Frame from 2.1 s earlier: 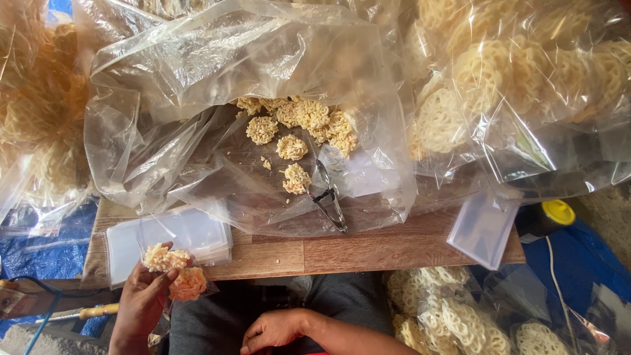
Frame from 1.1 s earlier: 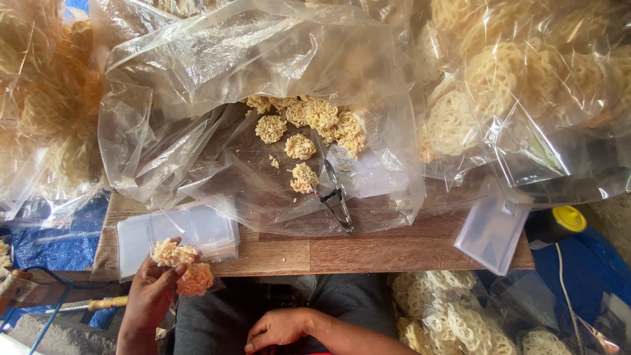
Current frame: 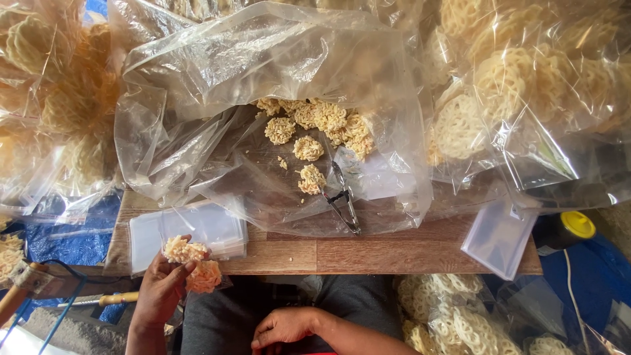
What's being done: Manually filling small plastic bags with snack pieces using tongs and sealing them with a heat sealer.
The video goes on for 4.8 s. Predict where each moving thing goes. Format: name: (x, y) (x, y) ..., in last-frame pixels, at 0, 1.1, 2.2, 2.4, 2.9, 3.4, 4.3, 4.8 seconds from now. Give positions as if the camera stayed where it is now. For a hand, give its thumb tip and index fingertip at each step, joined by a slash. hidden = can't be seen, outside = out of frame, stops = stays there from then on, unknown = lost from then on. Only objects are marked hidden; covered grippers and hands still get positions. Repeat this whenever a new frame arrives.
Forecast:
small clear bag of rice crackers: (194, 261) (186, 264) (176, 273) (176, 273) (193, 277) (218, 276) (242, 250) (221, 274)
left hand: (189, 264)/(189, 239) (182, 269)/(180, 245) (173, 279)/(170, 247) (171, 279)/(171, 245) (175, 278)/(190, 238) (218, 289)/(206, 241) (230, 251)/(231, 229) (209, 269)/(221, 249)
right hand: (254, 346)/(257, 353) (253, 345)/outside (249, 343)/(249, 354) (249, 343)/outside outside (320, 243)/(321, 221) (338, 223)/(350, 199) (342, 228)/(354, 210)

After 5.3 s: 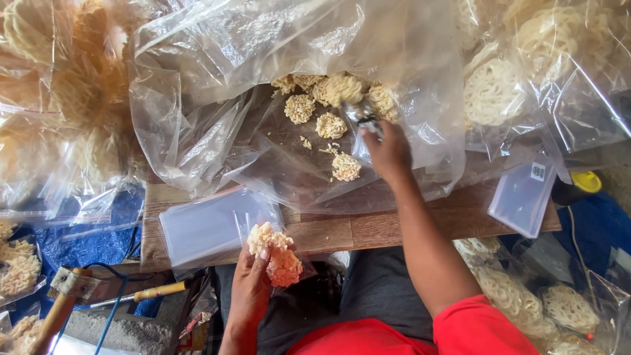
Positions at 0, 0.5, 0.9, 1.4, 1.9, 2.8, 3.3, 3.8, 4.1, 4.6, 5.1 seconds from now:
small clear bag of rice crackers: (275, 252) (262, 255) (259, 260) (280, 235) (292, 247) (287, 231) (300, 219) (298, 224) (284, 222) (313, 220) (334, 245)
metal tongs: (363, 116) (383, 151) (366, 120) (366, 121) (377, 156) (353, 176) (384, 155) (395, 154) (374, 137) (373, 165) (373, 165)
large round rice cracker: (343, 91) (306, 143) stops
small rice cracker fragment: hidden hidden hidden (346, 113) (333, 155) (345, 161) (340, 157) (315, 207) hidden hidden hidden
small pinkish rice cracker: (345, 167) (345, 167) (345, 167) (345, 167) (345, 167) (345, 167) (345, 167) (345, 167) (335, 113) (328, 125) (328, 125)
left hand: (264, 251)/(268, 226) (251, 254)/(253, 229) (250, 261)/(251, 233) (299, 255)/(268, 214) (308, 259)/(279, 222) (305, 246)/(271, 207) (305, 247)/(285, 204) (314, 247)/(291, 200) (309, 243)/(275, 202) (328, 232)/(315, 208) (329, 216)/(324, 207)
right hand: (365, 129)/(373, 131) (385, 164)/(397, 147) (364, 135)/(378, 112) (372, 137)/(381, 130) (381, 172)/(387, 150) (362, 191)/(363, 170) (409, 177)/(397, 154) (425, 179)/(408, 152) (380, 153)/(382, 129) (345, 204)/(340, 166) (331, 205)/(329, 202)

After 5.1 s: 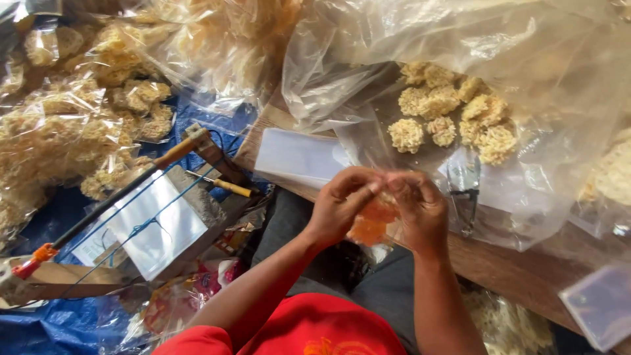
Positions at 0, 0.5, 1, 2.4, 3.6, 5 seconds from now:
small clear bag of rice crackers: (373, 217) (368, 202) (274, 194) (151, 238) (215, 216) hidden
left hand: (382, 189)/(382, 180) (349, 168)/(355, 165) (242, 182)/(229, 190) (89, 242)/(83, 253) (162, 216)/(154, 208) (308, 195)/(311, 191)
right hand: (389, 182)/(389, 180) (406, 172)/(404, 173) (296, 168)/(313, 171) (134, 194)/(156, 186) (210, 176)/(228, 170) (468, 232)/(460, 220)

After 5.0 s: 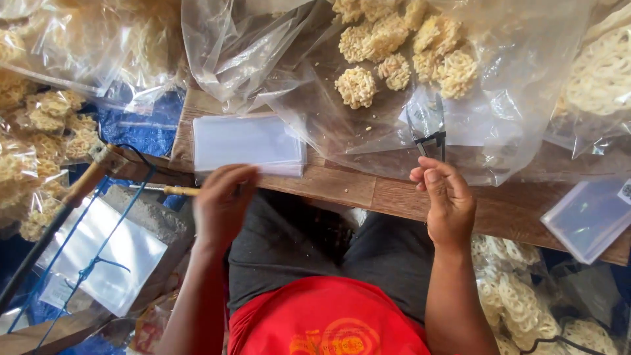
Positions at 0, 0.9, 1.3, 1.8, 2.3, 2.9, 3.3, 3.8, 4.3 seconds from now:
metal tongs: (429, 136) (429, 136) (429, 136) (420, 141) (382, 106) (442, 128) (450, 166) (440, 177) (462, 166)
empty small clear plastic bag: (248, 142) (247, 143) (328, 220) (307, 214) (281, 194) (305, 140) (317, 155) (291, 217) (311, 239)
large round rice cracker: (356, 87) (356, 87) (356, 87) (356, 87) (352, 85) (399, 96) (391, 150) (377, 167) (407, 147)
left hand: (258, 177)/(259, 172) (270, 155)/(270, 153) (323, 226)/(319, 220) (288, 214)/(296, 208) (275, 197)/(275, 195) (297, 149)/(294, 140) (314, 167)/(308, 152) (318, 185)/(317, 177) (303, 269)/(307, 231)
right hand: (432, 172)/(422, 161) (404, 182)/(402, 171) (332, 229)/(337, 215) (405, 160)/(441, 131) (382, 123)/(382, 100) (450, 157)/(448, 122) (462, 196)/(453, 160) (448, 202)/(434, 169) (462, 193)/(460, 163)

